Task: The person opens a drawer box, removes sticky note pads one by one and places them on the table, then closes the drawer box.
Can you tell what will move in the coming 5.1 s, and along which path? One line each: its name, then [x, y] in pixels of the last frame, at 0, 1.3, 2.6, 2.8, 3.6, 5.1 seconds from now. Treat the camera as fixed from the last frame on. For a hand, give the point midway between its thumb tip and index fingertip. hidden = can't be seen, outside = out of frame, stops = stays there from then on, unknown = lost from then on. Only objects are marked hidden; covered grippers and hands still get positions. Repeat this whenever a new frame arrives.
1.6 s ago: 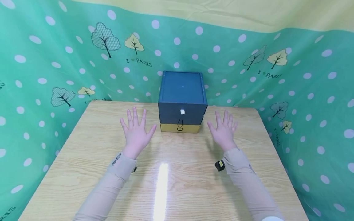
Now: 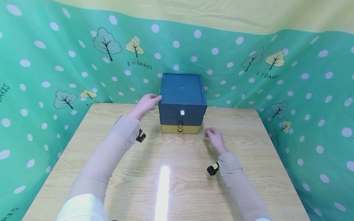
right hand: [205, 131] [196, 125] [182, 115] stops

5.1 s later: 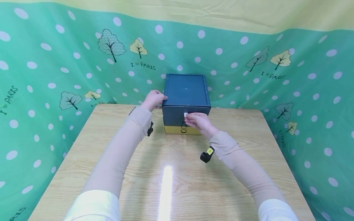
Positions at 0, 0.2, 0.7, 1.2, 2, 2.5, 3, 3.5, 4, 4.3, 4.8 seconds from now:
dark blue drawer with white pull tab: [186, 113] [186, 113] [186, 114] [186, 115] [186, 116] [186, 118] [186, 119] stops
right hand: [184, 116] [184, 117] [185, 117] [185, 118] [185, 120] [185, 121] [185, 122] [185, 124] stops

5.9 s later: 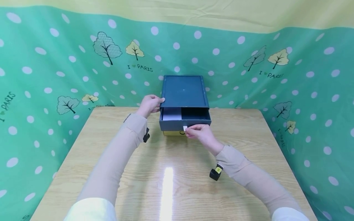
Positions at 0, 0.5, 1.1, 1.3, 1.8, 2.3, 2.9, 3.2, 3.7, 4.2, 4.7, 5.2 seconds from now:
dark blue drawer with white pull tab: [185, 124] [185, 126] [186, 128] [185, 129] [186, 129] [186, 130] [185, 132] stops
right hand: [183, 131] [184, 134] [184, 137] [184, 138] [185, 140] [185, 142] [185, 145] [185, 145] [186, 145] [186, 147] [186, 149] [185, 151]

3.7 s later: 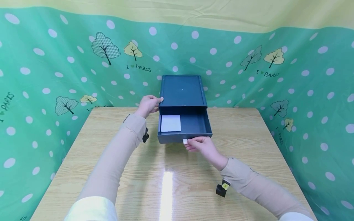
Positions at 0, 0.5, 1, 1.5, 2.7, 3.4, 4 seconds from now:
right hand: [185, 143] [185, 145] [185, 147] [184, 149] [189, 142] [186, 128] [181, 109]

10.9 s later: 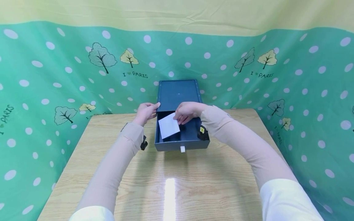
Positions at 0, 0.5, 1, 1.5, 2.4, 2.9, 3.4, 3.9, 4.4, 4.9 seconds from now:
white square sticky note pad: [169, 126] [169, 125] [171, 117] [176, 115] [188, 114] [196, 118] [203, 120] [211, 118] [219, 120] [220, 126]
right hand: [171, 119] [173, 119] [177, 111] [182, 110] [193, 110] [201, 114] [208, 117] [216, 116] [224, 118] [225, 126]

